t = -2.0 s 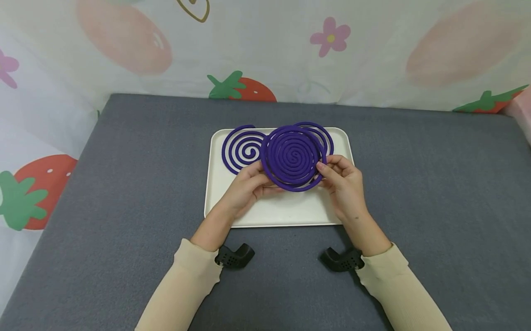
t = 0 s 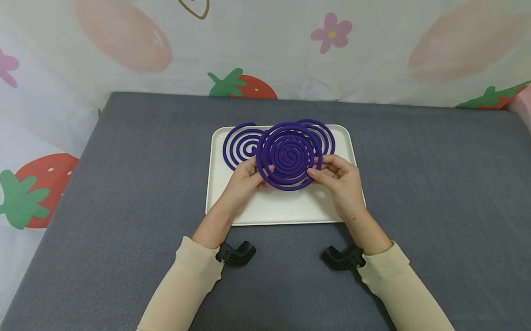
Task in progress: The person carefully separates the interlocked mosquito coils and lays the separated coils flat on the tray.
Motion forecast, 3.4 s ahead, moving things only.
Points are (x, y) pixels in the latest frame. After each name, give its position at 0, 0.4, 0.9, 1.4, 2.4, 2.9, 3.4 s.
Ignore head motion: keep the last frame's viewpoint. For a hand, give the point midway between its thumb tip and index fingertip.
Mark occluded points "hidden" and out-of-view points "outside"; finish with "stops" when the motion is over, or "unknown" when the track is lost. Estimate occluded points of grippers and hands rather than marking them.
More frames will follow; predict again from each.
purple spiral mosquito coil: (290, 155) (290, 160) (291, 169) (292, 163) (290, 161) (288, 159) (286, 159)
purple spiral mosquito coil: (290, 155) (290, 160) (291, 167) (292, 163) (290, 160) (288, 158) (286, 158)
left hand: (272, 165) (276, 171) (281, 178) (275, 174) (276, 171) (274, 168) (272, 165)

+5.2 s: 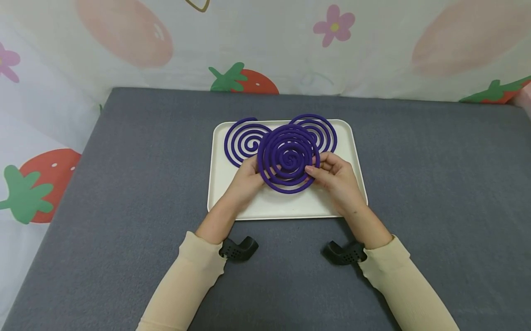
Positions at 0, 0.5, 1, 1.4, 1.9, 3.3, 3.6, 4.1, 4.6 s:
purple spiral mosquito coil: (290, 159) (289, 158) (289, 157) (295, 169) (293, 167) (296, 171) (298, 172) (299, 172) (303, 169)
purple spiral mosquito coil: (290, 158) (289, 157) (289, 156) (294, 168) (293, 166) (296, 170) (298, 170) (299, 170) (303, 168)
left hand: (278, 163) (277, 163) (276, 161) (279, 170) (276, 171) (282, 175) stops
right hand: (303, 167) (304, 166) (303, 167) (311, 159) (313, 159) (307, 165) (307, 164) (307, 164) (311, 162)

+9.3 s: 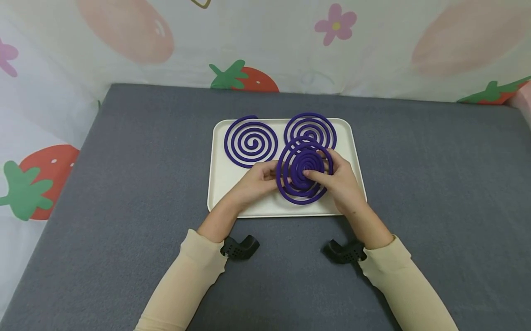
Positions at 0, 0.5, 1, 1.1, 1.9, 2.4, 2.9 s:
purple spiral mosquito coil: (304, 168) (304, 169) (298, 168) (298, 169) (297, 169) (292, 165) (292, 165)
left hand: (287, 176) (287, 175) (284, 169) (283, 168) (284, 171) (278, 166) (278, 165)
right hand: (302, 163) (306, 160) (307, 167) (306, 168) (311, 163) (317, 158) (321, 155)

